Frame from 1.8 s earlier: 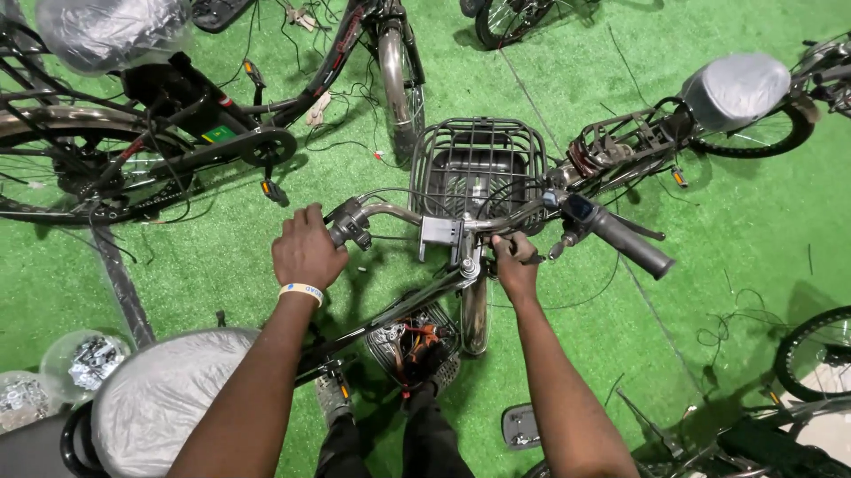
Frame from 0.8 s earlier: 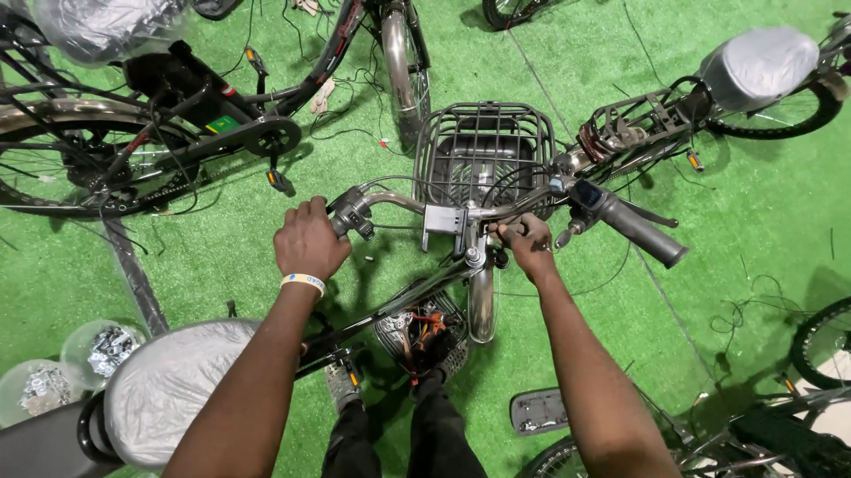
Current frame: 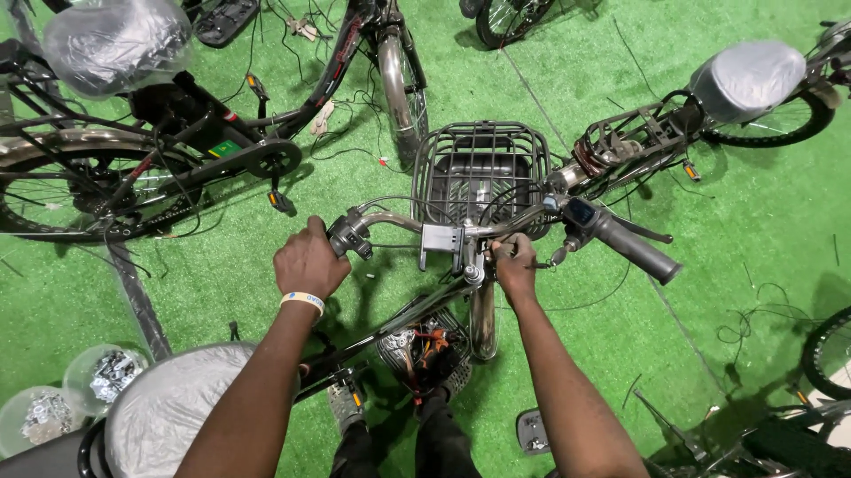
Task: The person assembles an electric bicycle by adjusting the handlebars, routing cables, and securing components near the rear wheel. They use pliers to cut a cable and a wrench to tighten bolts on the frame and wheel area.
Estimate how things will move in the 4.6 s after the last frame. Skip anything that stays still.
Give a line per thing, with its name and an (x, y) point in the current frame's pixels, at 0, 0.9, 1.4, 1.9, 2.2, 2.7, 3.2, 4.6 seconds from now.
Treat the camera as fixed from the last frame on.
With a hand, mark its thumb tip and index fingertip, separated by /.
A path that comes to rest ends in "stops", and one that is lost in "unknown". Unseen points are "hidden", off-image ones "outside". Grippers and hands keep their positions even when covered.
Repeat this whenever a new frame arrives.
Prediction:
black electric bicycle with front basket: (396, 321) (402, 320) (394, 323) (391, 325) (392, 327) (393, 326) (393, 324) (280, 299)
small metal wrench: (500, 247) (475, 291) (468, 265) (471, 267) (472, 269) (465, 278) (466, 280) hidden
left hand: (337, 259)/(321, 239) (336, 262)/(322, 239) (334, 267)/(317, 245) (341, 264)/(320, 240) (337, 263)/(317, 236) (344, 273)/(328, 249) (345, 264)/(330, 238) (343, 396)/(342, 374)
right hand: (497, 245)/(500, 242) (458, 296)/(470, 281) (427, 296)/(458, 273) (427, 301)/(457, 277) (426, 303)/(451, 281) (427, 311)/(441, 297) (414, 316)/(433, 302) (400, 351)/(410, 342)

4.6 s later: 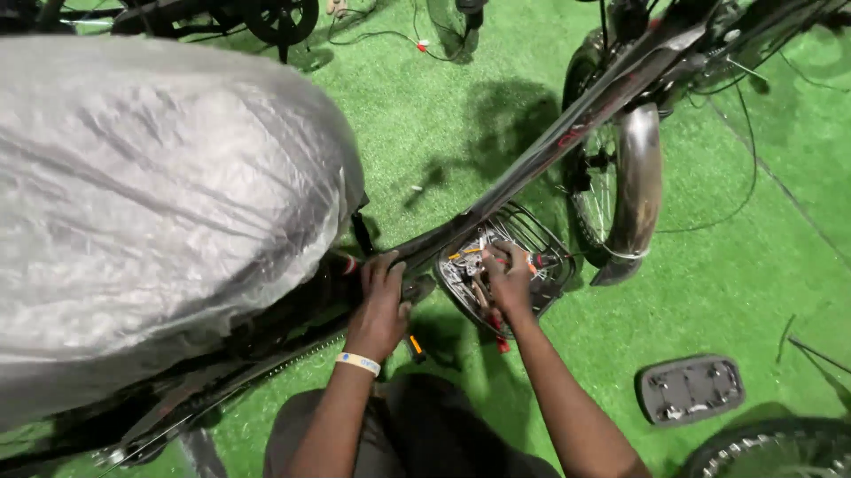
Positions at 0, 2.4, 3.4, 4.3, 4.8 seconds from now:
thin black cable housing: hidden outside outside outside (119, 464)
left hand: (408, 307)/(404, 269) outside outside outside/(112, 471) (132, 463)/(125, 460)
right hand: (485, 252)/(495, 242) (337, 358)/(334, 363) (230, 417)/(227, 410) (185, 454)/(189, 445) (196, 445)/(198, 436)

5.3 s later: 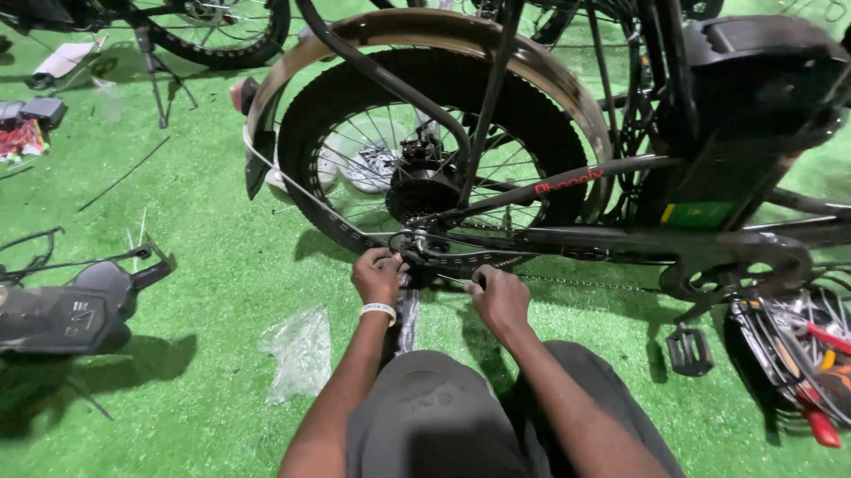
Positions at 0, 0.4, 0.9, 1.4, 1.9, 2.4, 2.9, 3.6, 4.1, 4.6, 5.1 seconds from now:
thin black cable housing: (392, 255) (394, 252) (390, 255) (386, 250) (390, 249) (392, 253) (359, 297) (362, 272) (368, 275) (366, 281) (375, 298)
left hand: (398, 256)/(394, 252) (398, 255)/(393, 251) (395, 258)/(390, 252) (390, 254)/(383, 248) (394, 255)/(385, 251) (392, 257)/(389, 254) (361, 285)/(365, 288) (355, 239)/(360, 238) (363, 240)/(369, 241) (368, 248)/(372, 246) (374, 262)/(375, 258)
right hand: (465, 288)/(471, 286) (498, 291)/(498, 287) (498, 294)/(495, 286) (477, 271)/(479, 270) (476, 269)/(480, 266) (474, 281)/(474, 279) (422, 318)/(417, 302) (401, 357)/(400, 248) (391, 360)/(387, 262) (387, 371)/(378, 265) (392, 386)/(383, 277)

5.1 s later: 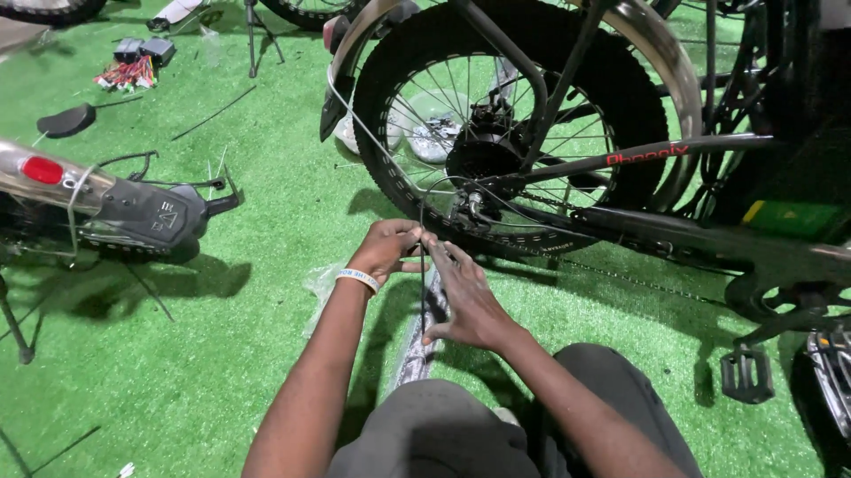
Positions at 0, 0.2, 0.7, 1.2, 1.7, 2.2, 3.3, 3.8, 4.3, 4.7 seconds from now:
thin black cable housing: (423, 255) (418, 249) (392, 207) hidden hidden hidden hidden hidden hidden hidden
left hand: (424, 228)/(425, 226) (410, 244)/(410, 240) (573, 239)/(570, 217) (737, 299)/(718, 286) (713, 307)/(699, 307) (838, 385)/(826, 370) outside outside outside outside
right hand: (422, 347)/(432, 242) (442, 322)/(458, 243) (768, 304)/(765, 300) (799, 312)/(794, 320) outside outside outside outside outside outside

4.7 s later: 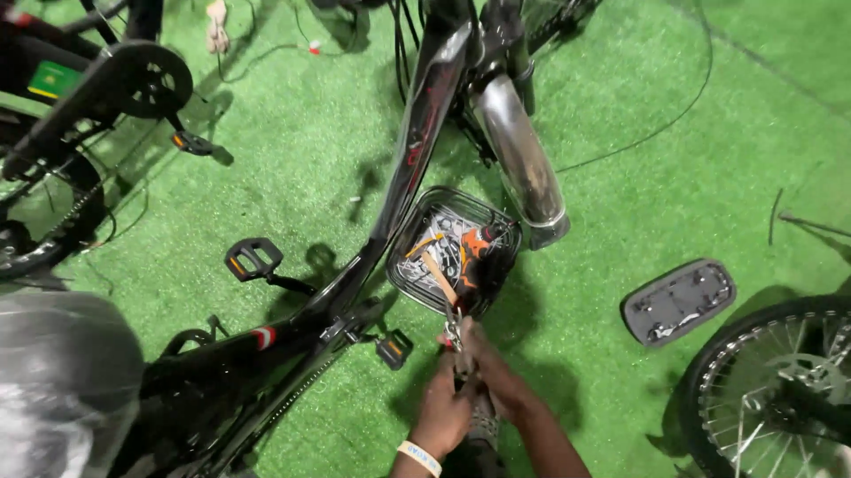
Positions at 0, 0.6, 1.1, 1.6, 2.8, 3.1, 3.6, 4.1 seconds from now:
black electric bicycle with front basket: (366, 259) (366, 259) (366, 259) (366, 259) (366, 259) (366, 259) (406, 183) (411, 172)
red-handled cutters: (456, 343) (531, 335) (509, 335) (482, 294) (541, 221) hidden hidden hidden
yellow-handled pliers: (436, 244) (436, 244) (441, 244) (432, 246) (699, 170) outside hidden hidden
left hand: (480, 377)/(473, 358) (465, 264)/(462, 262) (468, 265)/(452, 256) (442, 261)/(429, 254) (758, 465)/(837, 347) outside outside outside
right hand: (471, 319)/(446, 323) (523, 311)/(519, 318) (503, 308)/(523, 325) (461, 277)/(481, 278) (620, 213)/(703, 57) unknown

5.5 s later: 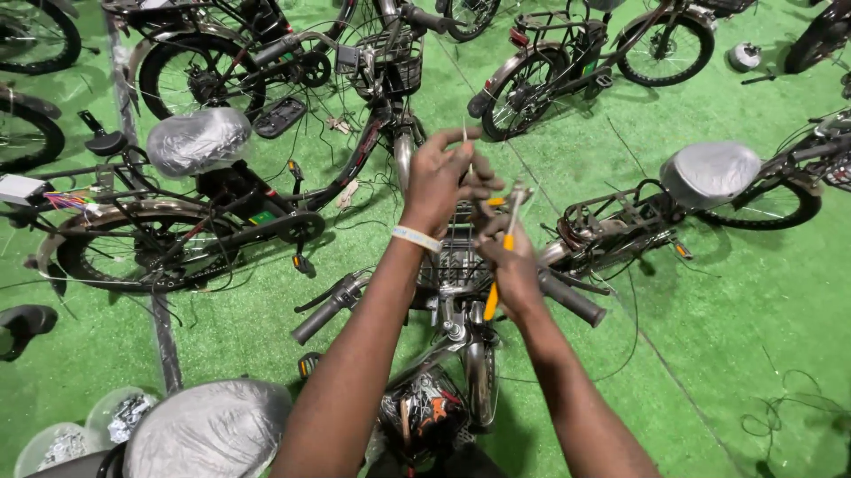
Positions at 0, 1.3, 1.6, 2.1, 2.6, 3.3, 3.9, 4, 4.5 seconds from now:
yellow-handled pliers: (503, 246) (536, 306) (457, 348) (589, 456) outside outside outside outside outside
left hand: (462, 149)/(470, 134) (413, 337)/(428, 340) (391, 319)/(404, 311) (452, 452)/(465, 438) outside outside outside outside outside
right hand: (479, 242)/(490, 237) (517, 290)/(538, 289) (432, 362)/(448, 361) (565, 460)/(585, 456) outside outside outside outside outside

